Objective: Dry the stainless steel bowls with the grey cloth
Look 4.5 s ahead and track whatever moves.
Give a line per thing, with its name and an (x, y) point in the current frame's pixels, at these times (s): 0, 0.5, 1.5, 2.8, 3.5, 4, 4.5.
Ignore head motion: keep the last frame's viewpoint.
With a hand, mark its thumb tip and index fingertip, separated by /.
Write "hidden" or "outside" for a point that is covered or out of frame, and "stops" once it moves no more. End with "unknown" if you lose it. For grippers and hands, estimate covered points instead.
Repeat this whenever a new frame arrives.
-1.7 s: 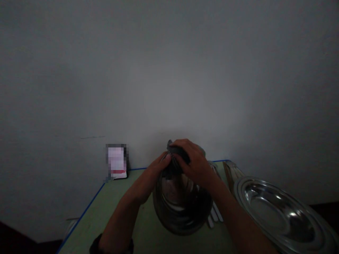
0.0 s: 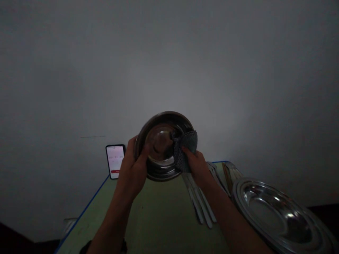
small stainless steel bowl: (164, 145) (168, 164) (161, 178) (165, 157) (162, 180) (162, 160) (163, 168)
grey cloth: (185, 149) (192, 142) (182, 147) (194, 146) (184, 146) (185, 154) (190, 151)
left hand: (150, 143)/(148, 135) (157, 150)/(155, 140) (155, 153)/(163, 149) (154, 146)/(154, 132) (157, 155)/(161, 144) (151, 143)/(150, 131) (156, 156)/(154, 137)
right hand: (182, 146)/(181, 153) (188, 149)/(186, 146) (179, 151)/(181, 155) (186, 144)/(188, 153) (179, 154)/(182, 151) (181, 149)/(181, 153) (185, 151)/(186, 147)

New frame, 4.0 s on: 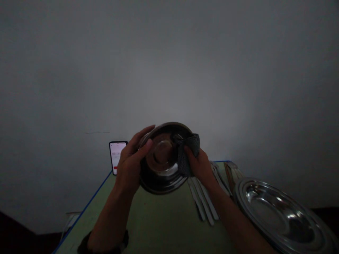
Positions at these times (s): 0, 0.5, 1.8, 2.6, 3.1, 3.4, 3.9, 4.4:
small stainless steel bowl: (165, 157) (166, 165) (171, 175) (167, 150) (170, 151) (173, 152) (177, 154) (166, 147)
grey cloth: (188, 152) (193, 149) (191, 144) (190, 147) (179, 156) (185, 153) (164, 164) (161, 171)
left hand: (155, 140)/(155, 128) (160, 153)/(158, 134) (170, 154)/(171, 142) (150, 138)/(155, 146) unknown
right hand: (184, 147)/(183, 151) (188, 149)/(189, 145) (187, 148)/(191, 147) (194, 140)/(197, 136) (177, 160)/(168, 159) (180, 157)/(177, 140) (163, 170)/(145, 163) (156, 174)/(149, 158)

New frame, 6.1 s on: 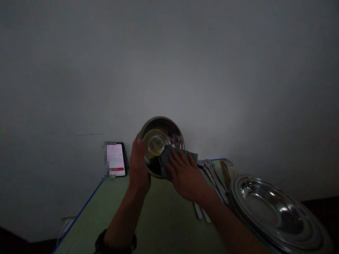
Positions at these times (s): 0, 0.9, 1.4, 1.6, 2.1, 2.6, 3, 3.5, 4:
small stainless steel bowl: (160, 147) (174, 150) (170, 196) (170, 179) (169, 150) (163, 181) (171, 149) (178, 152) (173, 155)
grey cloth: (176, 161) (187, 154) (182, 160) (186, 156) (185, 157) (183, 157) (187, 154) (189, 152) (197, 145)
left hand: (141, 138)/(150, 130) (157, 143)/(158, 128) (161, 156)/(166, 148) (158, 153)/(163, 141) (158, 147)/(150, 124) (158, 164)/(161, 139) (160, 148)/(148, 124) (171, 153)/(166, 128) (159, 156)/(150, 126)
right hand: (167, 167)/(168, 156) (178, 152)/(187, 146) (177, 159)/(181, 158) (182, 150)/(185, 151) (179, 151)/(184, 147) (178, 153)/(181, 151) (185, 147)/(185, 145) (183, 150)/(186, 148) (191, 141)/(193, 143)

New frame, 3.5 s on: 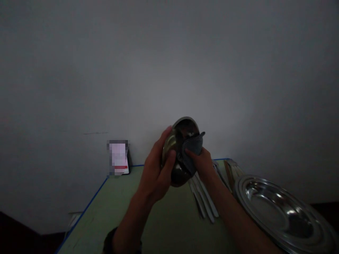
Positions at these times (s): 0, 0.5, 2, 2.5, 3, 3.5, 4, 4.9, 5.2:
small stainless steel bowl: (180, 151) (176, 154) (168, 150) (176, 169) (165, 163) (173, 145) (172, 186) (174, 174) (174, 195)
grey cloth: (192, 151) (200, 144) (194, 148) (198, 143) (196, 151) (204, 143) (193, 155) (196, 147) (190, 153)
left hand: (173, 151)/(168, 127) (161, 154)/(152, 125) (156, 151)/(144, 124) (151, 152)/(155, 129) (151, 160)/(148, 126) (159, 160)/(142, 124) (158, 180)/(166, 141) (160, 170)/(158, 134) (160, 169)/(168, 140)
right hand: (186, 149)/(188, 147) (194, 140)/(196, 142) (192, 139)/(192, 147) (194, 137)/(198, 149) (190, 143)/(192, 150) (200, 134)/(200, 143) (187, 152)/(187, 155) (192, 141)/(195, 152) (184, 150)/(185, 156)

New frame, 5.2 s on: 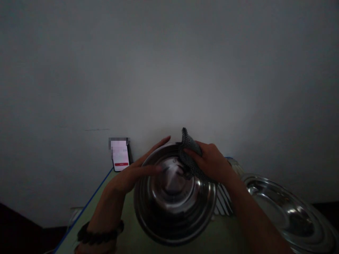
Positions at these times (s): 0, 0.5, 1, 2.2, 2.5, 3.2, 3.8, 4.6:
small stainless steel bowl: (175, 193) (170, 155) (174, 184) (173, 154) (173, 165) (167, 152) (166, 148) (188, 166)
grey cloth: (191, 152) (201, 147) (193, 148) (202, 143) (198, 143) (184, 142) (180, 154) (162, 157)
left hand: (161, 168)/(169, 139) (163, 160)/(148, 120) (161, 168)/(165, 135) (161, 159)/(149, 123) (163, 158)/(158, 129) (151, 138)/(162, 139) (155, 139)/(156, 127) (160, 139)/(182, 143)
right hand: (185, 149)/(186, 154) (197, 136)/(199, 147) (189, 146)/(189, 151) (200, 133)/(198, 143) (195, 138)/(195, 145) (185, 151)/(188, 137) (183, 165)/(169, 153) (162, 165)/(169, 135)

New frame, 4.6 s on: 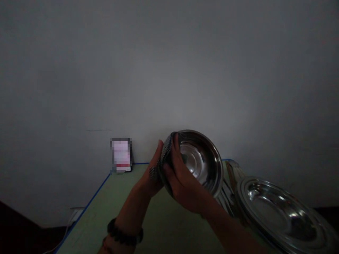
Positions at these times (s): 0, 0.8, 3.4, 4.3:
small stainless steel bowl: (191, 167) (176, 155) (166, 146) (182, 156)
grey cloth: (165, 157) (192, 151) (172, 177) (170, 172)
left hand: (163, 139)/(185, 144) (163, 138)/(170, 128) (149, 134)/(152, 127) (157, 137)/(167, 143)
right hand: (165, 165)/(172, 135) (184, 159)/(181, 143) (171, 166)/(163, 159) (160, 176)/(153, 155)

